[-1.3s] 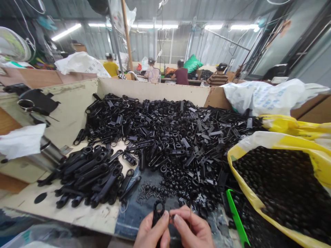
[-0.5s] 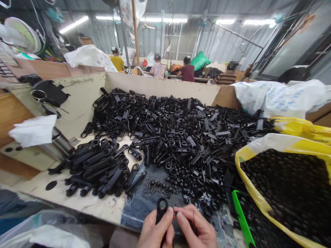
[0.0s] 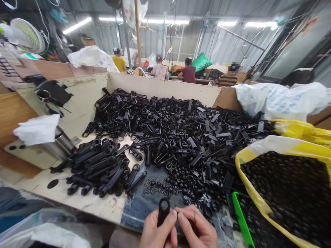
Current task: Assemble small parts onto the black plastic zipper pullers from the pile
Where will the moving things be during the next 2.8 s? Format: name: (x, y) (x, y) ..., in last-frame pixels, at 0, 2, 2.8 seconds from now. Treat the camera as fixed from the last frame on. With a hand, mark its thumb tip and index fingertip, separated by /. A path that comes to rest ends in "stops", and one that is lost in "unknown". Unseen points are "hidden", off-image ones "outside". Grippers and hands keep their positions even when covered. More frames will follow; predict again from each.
black plastic puller with ring end: (163, 213) (171, 221) (172, 219)
thin metal pick tool: (195, 221) (208, 227) (192, 237)
left hand: (179, 207)/(173, 224) (179, 221)/(184, 217) (174, 225)/(175, 219)
right hand: (181, 215)/(174, 214) (190, 219)/(187, 215) (182, 226)/(177, 225)

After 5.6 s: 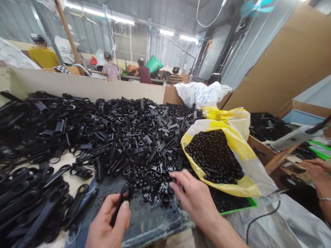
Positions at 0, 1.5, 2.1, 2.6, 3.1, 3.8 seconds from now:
black plastic puller with ring end: (121, 205) (115, 222) (132, 228) (82, 221) (67, 207) (72, 209)
thin metal pick tool: (179, 185) hidden hidden hidden (119, 168) (136, 177)
left hand: (126, 199)/(120, 199) (117, 219)/(123, 209) (126, 233)/(126, 211) (79, 234)/(76, 212) (66, 212)/(75, 201) (118, 192)/(119, 180)
right hand: (171, 188)/(168, 183) (126, 232)/(121, 218) (126, 227)/(131, 231) (81, 223)/(92, 233) (121, 171)/(120, 173) (128, 177)/(127, 180)

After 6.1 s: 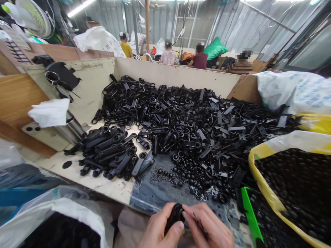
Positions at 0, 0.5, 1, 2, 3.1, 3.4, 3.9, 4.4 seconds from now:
black plastic puller with ring end: (174, 217) (174, 221) (175, 226) (168, 229) (159, 208) (169, 184) (177, 186) (159, 193)
thin metal pick tool: (199, 224) (198, 224) (197, 225) (190, 226) (203, 203) (183, 188) (186, 194) (187, 202)

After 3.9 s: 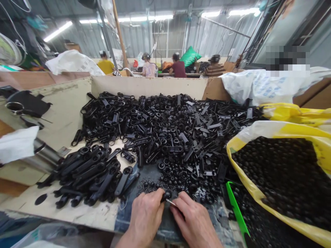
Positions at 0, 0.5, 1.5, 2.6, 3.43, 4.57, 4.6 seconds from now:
black plastic puller with ring end: (165, 197) (143, 211) (138, 216) (155, 222) (163, 227) (157, 219) (158, 219)
thin metal pick tool: (174, 205) (172, 214) (172, 205) (192, 234) (189, 240) hidden hidden
left hand: (155, 200)/(164, 197) (158, 207)/(156, 220) (152, 210)/(151, 224) (172, 222)/(167, 236) (169, 244)/(173, 224) (161, 223)/(162, 217) (161, 223)/(163, 218)
right hand: (174, 202)/(171, 211) (159, 211)/(157, 222) (164, 201)/(163, 204) (173, 232)/(168, 232) (177, 229)/(174, 228) unknown

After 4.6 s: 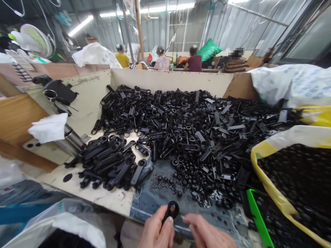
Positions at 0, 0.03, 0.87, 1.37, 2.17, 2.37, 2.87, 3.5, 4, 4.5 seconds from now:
black plastic puller with ring end: (170, 213) (171, 213) (170, 215) (170, 213) (170, 212) (169, 211) (161, 198) (158, 195) (142, 199) (166, 203)
thin metal pick tool: hidden hidden (177, 223) (176, 220) (175, 217) (176, 216) (179, 207) (183, 204) (159, 195) (197, 216)
left hand: (175, 218)/(174, 211) (175, 218)/(175, 212) (175, 218)/(173, 212) (174, 220)/(170, 210) (166, 214)/(169, 206) (170, 214)/(171, 212) (161, 201)/(163, 193) (156, 197)/(159, 191) (152, 198)/(149, 194) (160, 204)/(166, 208)

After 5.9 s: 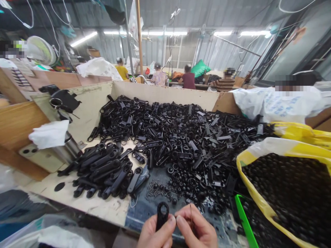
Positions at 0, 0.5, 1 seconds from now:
black plastic puller with ring end: hidden (164, 213) (170, 223)
thin metal pick tool: hidden (196, 225) (203, 232)

